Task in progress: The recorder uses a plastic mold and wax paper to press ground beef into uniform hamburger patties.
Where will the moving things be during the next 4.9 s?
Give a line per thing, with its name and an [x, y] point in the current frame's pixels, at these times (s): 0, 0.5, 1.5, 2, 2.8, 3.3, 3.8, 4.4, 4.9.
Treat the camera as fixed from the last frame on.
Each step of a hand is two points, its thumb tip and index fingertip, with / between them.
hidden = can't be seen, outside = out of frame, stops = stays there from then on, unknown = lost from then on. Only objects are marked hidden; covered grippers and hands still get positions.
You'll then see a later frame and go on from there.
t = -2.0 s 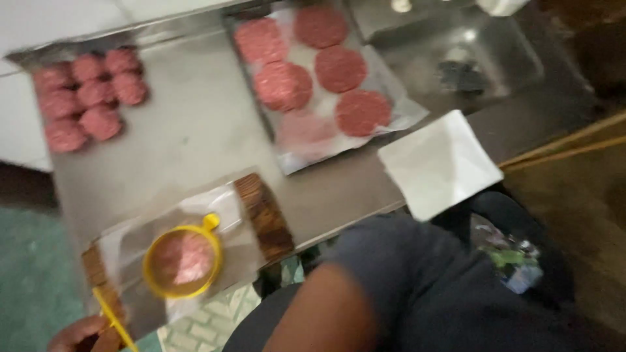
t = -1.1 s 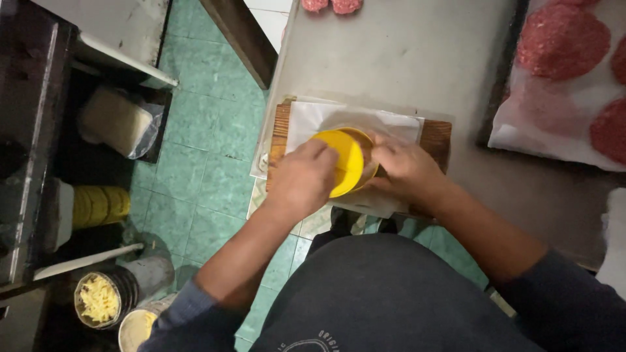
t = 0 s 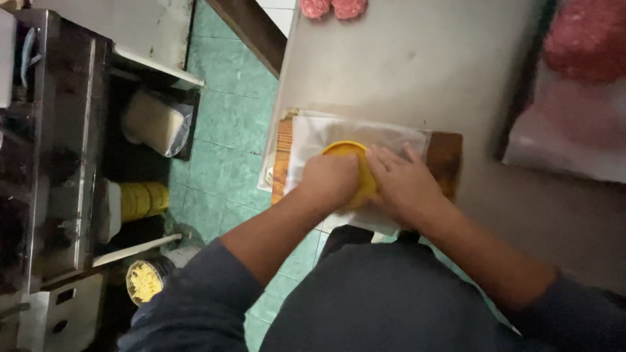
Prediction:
yellow plastic press disc: [346, 175] [344, 179] [343, 171] [337, 183] [339, 181] [341, 180] [337, 177] [342, 174] [334, 188]
yellow plastic ring mold: [348, 174] [347, 182] [344, 174] [391, 97] [417, 82] stops
left hand: [351, 180]/[345, 178] [351, 190]/[345, 178] [349, 183]/[343, 179] [348, 189]/[326, 170] [341, 190]/[336, 178] [346, 193]/[334, 179] [337, 184]/[330, 170] [341, 187]/[343, 171] [332, 193]/[326, 180]
right hand: [369, 199]/[368, 153] [372, 197]/[367, 164] [374, 192]/[371, 159] [401, 137]/[413, 123] [404, 158]/[414, 153] [408, 154]/[417, 151] [402, 154]/[410, 149] [397, 151]/[406, 148] [404, 154]/[411, 150]

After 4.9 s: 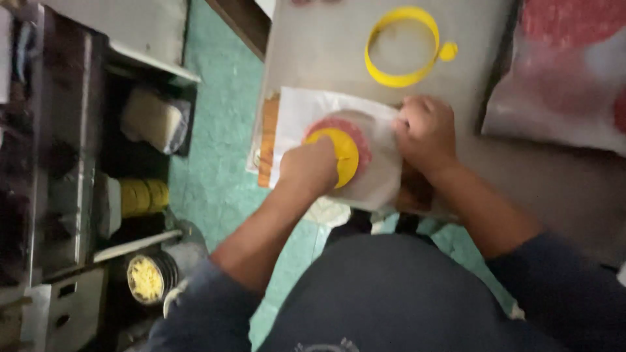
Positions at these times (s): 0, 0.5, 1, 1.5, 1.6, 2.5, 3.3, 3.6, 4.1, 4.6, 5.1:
yellow plastic press disc: [330, 157] [333, 147] [334, 145] [342, 141] [339, 141] [318, 151] [324, 135] [413, 29] [426, 28] stops
ground beef patty: [337, 149] [337, 149] [337, 149] [337, 149] [337, 149] [337, 149] [337, 149] [337, 149] [337, 149] [349, 149] [281, 189]
translucent wax paper sheet: [338, 149] [338, 149] [338, 149] [338, 149] [338, 149] [338, 149] [336, 117] [425, 23] [437, 29] stops
translucent wax paper sheet: hidden hidden hidden hidden hidden hidden hidden [353, 136] [353, 136] [345, 153] [295, 190]
left hand: [327, 162]/[321, 150] [332, 159]/[326, 146] [332, 154]/[329, 145] [335, 155]/[334, 146] [338, 152]/[336, 144] [314, 159]/[310, 152] [320, 141]/[310, 121] [412, 42]/[400, 26] [364, 111]/[345, 92] [289, 193]/[282, 177] [258, 161]/[322, 143]
right hand: [396, 118]/[402, 114] [397, 118]/[404, 118] [396, 118]/[404, 115] [400, 120]/[404, 103] [400, 121]/[405, 107] [395, 118]/[398, 112] [379, 83]/[373, 67] outside [400, 132]/[404, 110] [410, 135]/[419, 125] [282, 180]/[285, 177]

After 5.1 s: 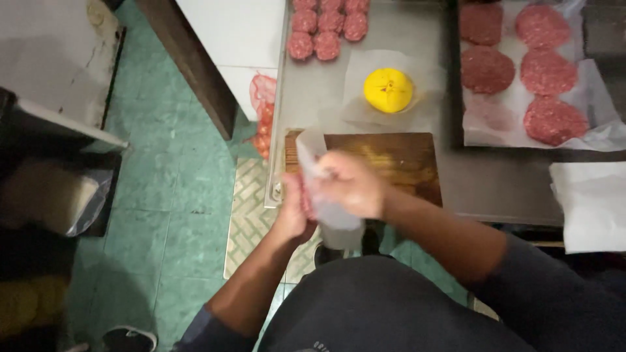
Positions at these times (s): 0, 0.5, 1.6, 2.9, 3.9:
ground beef patty: [306, 198] [273, 200] [512, 88] [467, 115] [467, 115]
translucent wax paper sheet: [328, 191] [326, 184] [363, 149] stops
left hand: [284, 177]/[327, 164] [205, 197]/[281, 169] [538, 61]/[525, 61] [469, 130]/[474, 117] [465, 140]/[468, 131]
right hand: [316, 184]/[316, 183] [345, 156]/[343, 152] [546, 75]/[516, 75] [503, 123]/[506, 99] [483, 136]/[473, 129]

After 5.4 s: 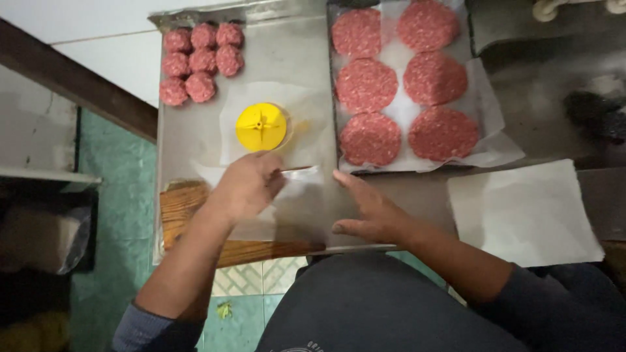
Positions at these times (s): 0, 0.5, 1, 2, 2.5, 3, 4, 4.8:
yellow plastic press disc: [261, 127] [261, 127] [261, 127] [238, 148] [196, 141] [208, 150] stops
translucent wax paper sheet: [274, 124] [274, 124] [274, 124] [274, 124] [271, 111] [385, 20] [417, 32] [426, 35]
translucent wax paper sheet: [266, 200] [392, 103] [372, 44] stops
left hand: [281, 179]/[274, 172] [345, 73]/[342, 83] [332, 26]/[320, 34] [236, 149]/[233, 142] [210, 139]/[195, 132] [349, 23]/[299, 1] [387, 42]/[374, 18] [395, 64]/[376, 42]
right hand: [338, 226]/[334, 180] [422, 54]/[426, 50] outside [265, 109]/[258, 94] [269, 79]/[256, 61] outside [455, 40]/[462, 11] [462, 50]/[476, 19]

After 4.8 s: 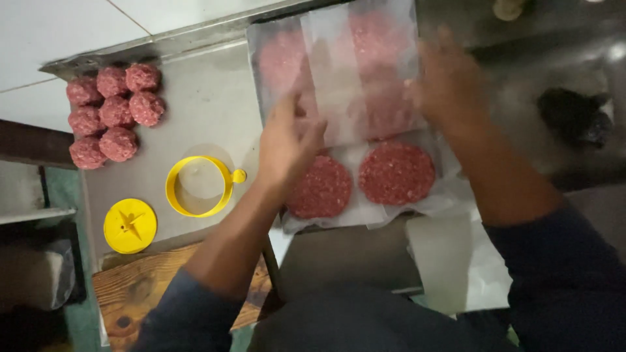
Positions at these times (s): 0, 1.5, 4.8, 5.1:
translucent wax paper sheet: hidden [529, 270] [471, 215] [343, 145]
left hand: [322, 123]/[298, 95] [489, 273]/[482, 261] [388, 222]/[397, 166] [289, 194]/[273, 165]
right hand: [411, 86]/[425, 48] [527, 313]/[501, 295] [625, 186]/[577, 176] [386, 132]/[383, 130]

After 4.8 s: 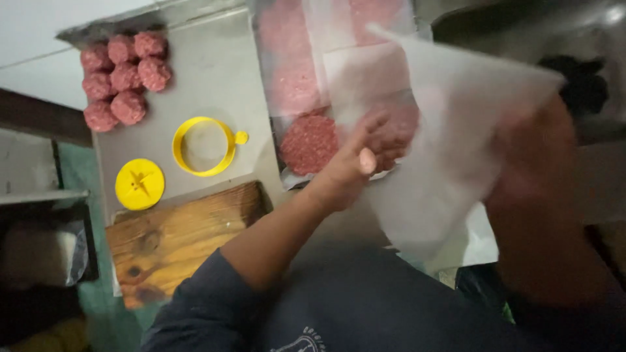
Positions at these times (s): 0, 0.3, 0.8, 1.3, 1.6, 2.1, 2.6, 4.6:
translucent wax paper sheet: [455, 137] [341, 103] [348, 122] [352, 116] [357, 112] stops
translucent wax paper sheet: hidden [484, 203] [484, 203] [484, 203] [484, 203] [484, 203] [505, 187] [202, 241]
left hand: [379, 156]/[392, 116] [289, 147]/[274, 122] [279, 153]/[248, 125] [296, 174]/[299, 148] [332, 180]/[330, 162] [446, 276]/[455, 245] [468, 240]/[485, 228] [153, 248]/[113, 232]
right hand: [563, 37]/[532, 51] [379, 79]/[378, 80] [336, 125]/[344, 82] [327, 172]/[315, 129] [436, 215]/[436, 218] [470, 243]/[458, 256] [514, 231]/[489, 224] [357, 279]/[360, 273]

